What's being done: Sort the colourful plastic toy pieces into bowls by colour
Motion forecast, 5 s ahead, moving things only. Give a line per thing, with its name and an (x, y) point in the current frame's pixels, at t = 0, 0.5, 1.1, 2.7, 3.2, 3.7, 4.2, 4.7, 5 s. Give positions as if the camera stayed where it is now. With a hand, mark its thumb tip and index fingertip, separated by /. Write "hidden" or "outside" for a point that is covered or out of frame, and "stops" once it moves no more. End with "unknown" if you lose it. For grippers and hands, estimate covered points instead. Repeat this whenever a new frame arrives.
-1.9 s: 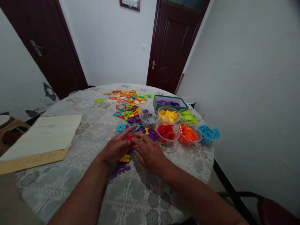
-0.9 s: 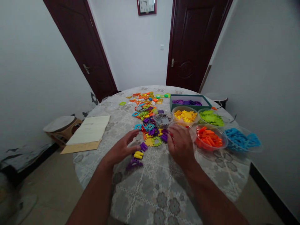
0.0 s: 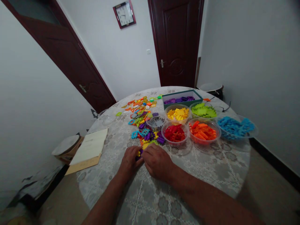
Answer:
purple toothed square piece: hidden hidden hidden (141, 143) (140, 144) (143, 142) (147, 139) (158, 125) (170, 98)
purple ridged block: (139, 154) (140, 151) (138, 153) hidden hidden hidden hidden (139, 135) (142, 135)
left hand: (144, 158)/(144, 150) (141, 154)/(141, 151) (141, 153)/(138, 154) (135, 131)/(138, 134) (133, 131)/(136, 133) unknown

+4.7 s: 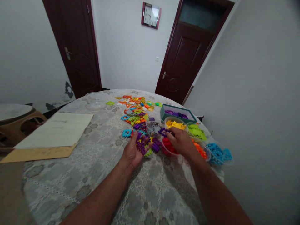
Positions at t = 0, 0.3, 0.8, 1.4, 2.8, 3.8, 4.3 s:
yellow ridged block: hidden hidden hidden (144, 142) (146, 138) (149, 140) (154, 142)
purple toothed square piece: (163, 132) (177, 110) hidden hidden hidden hidden hidden
purple ridged block: (140, 136) (143, 136) (149, 139) (172, 121) hidden hidden hidden
flat purple notched piece: (141, 148) (140, 149) (142, 153) (145, 154) (171, 135) (173, 112) hidden
left hand: (138, 132)/(140, 135) (141, 134)/(144, 137) (147, 137)/(149, 138) (148, 151)/(151, 139) (149, 143)/(149, 135) (151, 144)/(150, 139) (157, 147)/(155, 141)
right hand: (166, 132)/(166, 134) (181, 111)/(180, 110) (156, 136)/(153, 132) (174, 122)/(173, 120) (178, 137)/(175, 135) (179, 117)/(176, 114) (159, 142)/(155, 141)

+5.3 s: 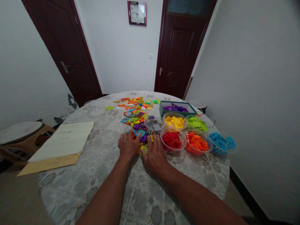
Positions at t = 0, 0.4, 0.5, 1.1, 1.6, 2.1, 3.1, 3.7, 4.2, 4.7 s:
purple gear piece: hidden hidden hidden hidden hidden hidden (150, 141) (151, 137) (145, 129) (144, 121)
blue gear piece: (130, 133) (132, 132) (132, 132) (136, 134) (138, 137) (137, 137) (141, 135) (132, 135) (126, 137) (124, 137)
left hand: (139, 135)/(134, 131) (137, 135)/(134, 134) (136, 134)/(132, 131) (138, 137)/(133, 132) (140, 139)/(137, 137) (141, 139)/(138, 135) (140, 137)/(139, 136) (131, 135)/(134, 134) (124, 133)/(131, 131) (122, 133)/(129, 130)
right hand: (142, 151)/(147, 137) (142, 153)/(142, 140) (141, 155)/(137, 143) (140, 155)/(143, 142) (143, 158)/(145, 143) (146, 156)/(143, 145) (143, 144)/(140, 147) (143, 138)/(139, 137) (138, 130)/(134, 132) (137, 121)/(132, 122)

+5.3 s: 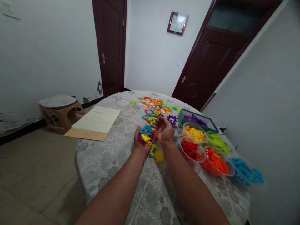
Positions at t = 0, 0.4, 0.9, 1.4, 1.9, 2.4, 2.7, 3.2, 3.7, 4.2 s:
yellow ridged block: (146, 138) (144, 134) (144, 135) (146, 136) (148, 137) (149, 137) (149, 138) (149, 138) (151, 140) (152, 140)
purple gear piece: (172, 121) (167, 134) (168, 148) (187, 149) (199, 121) hidden hidden hidden hidden hidden
blue gear piece: (146, 130) (146, 128) (148, 128) (150, 129) (153, 130) (153, 129) (153, 131) (153, 130) (156, 132) (164, 130)
small yellow double-ring piece: (149, 143) (147, 142) (148, 142) (149, 143) (151, 144) (151, 145) (152, 145) (151, 146) (153, 148) (154, 148)
purple toothed flat piece: (141, 138) (139, 136) (139, 135) (141, 136) (143, 137) (143, 137) (144, 138) (144, 139) (146, 140) (147, 140)
left hand: (140, 126)/(148, 126) (142, 124)/(147, 126) (144, 125)/(149, 126) (147, 126)/(151, 127) (149, 127)/(154, 129) (149, 127)/(154, 128) (150, 127)/(154, 129) (150, 127)/(154, 129) (153, 128)/(157, 130) (155, 128)/(160, 130)
right hand: (164, 119)/(160, 119) (161, 137)/(161, 135) (172, 144)/(164, 141) (188, 153)/(183, 144) (206, 117)/(202, 112) (196, 127)/(192, 125) (190, 128)/(188, 126) (203, 120)/(201, 119) (170, 132)/(168, 129) (170, 132)/(168, 133)

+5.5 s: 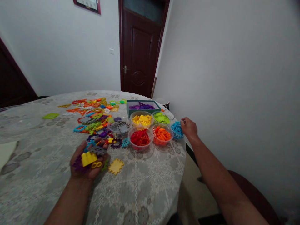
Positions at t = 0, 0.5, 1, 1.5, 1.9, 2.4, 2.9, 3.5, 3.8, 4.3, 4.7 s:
yellow ridged block: (89, 159) (90, 160) (91, 159) (91, 159) (92, 159) (90, 156) (128, 119) hidden hidden hidden hidden
grey gear piece: (98, 151) (98, 152) (100, 151) (120, 127) hidden hidden hidden hidden hidden hidden hidden
small yellow double-ring piece: (97, 164) (97, 166) (97, 167) (97, 166) (97, 165) (97, 165) (97, 165) (97, 165) (96, 164) (117, 141) (140, 123)
blue open-frame piece: (90, 145) (90, 146) (91, 147) (89, 147) (89, 148) (89, 146) (87, 148) (88, 148) (88, 149) (85, 149) (85, 149)
purple toothed flat piece: (78, 164) (81, 166) (83, 166) (83, 164) (85, 164) (86, 162) (86, 160) (87, 160) (87, 160) (84, 161) (87, 162)
left hand: (87, 143)/(96, 139) (88, 144)/(97, 142) (89, 143)/(98, 142) (87, 143)/(96, 142) (87, 144)/(95, 143) (84, 143)/(94, 143) (82, 144)/(94, 142) (82, 144)/(95, 143) (80, 145)/(93, 144) stops
right hand: (182, 122)/(181, 120) (140, 152)/(137, 149) (104, 155)/(103, 153) (126, 124)/(124, 122) (91, 166)/(88, 156) (95, 163)/(90, 158) (130, 122)/(128, 121) (114, 154)/(110, 151) (100, 170)/(95, 165) (123, 142)/(119, 141) (137, 123)/(134, 121)

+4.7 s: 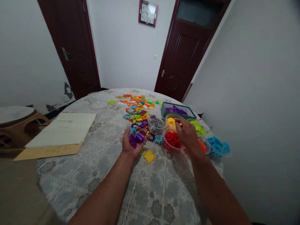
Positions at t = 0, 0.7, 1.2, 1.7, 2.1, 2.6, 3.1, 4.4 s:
small purple tube piece: (140, 136) (144, 136) (174, 107) hidden hidden hidden hidden hidden
small purple tube piece: hidden hidden (142, 138) (143, 139) (144, 136) (168, 109) hidden hidden
blue open-frame piece: (134, 131) (135, 132) (136, 131) (136, 132) (135, 133) (140, 134) (145, 135) (231, 140)
purple toothed flat piece: (133, 141) (135, 142) (135, 141) (135, 143) (133, 142) (141, 140) (144, 144) (147, 136)
left hand: (130, 128)/(138, 128) (133, 128)/(140, 128) (133, 128)/(140, 128) (133, 128)/(142, 128) (133, 128)/(141, 128) (142, 127)/(143, 130) (146, 129)/(145, 127) (147, 136)/(144, 128)
right hand: (176, 124)/(173, 121) (146, 141)/(144, 133) (177, 109)/(177, 104) (144, 144)/(142, 135) (148, 138)/(145, 136) (171, 111)/(170, 112) (155, 127)/(152, 127) (232, 145)/(235, 139)

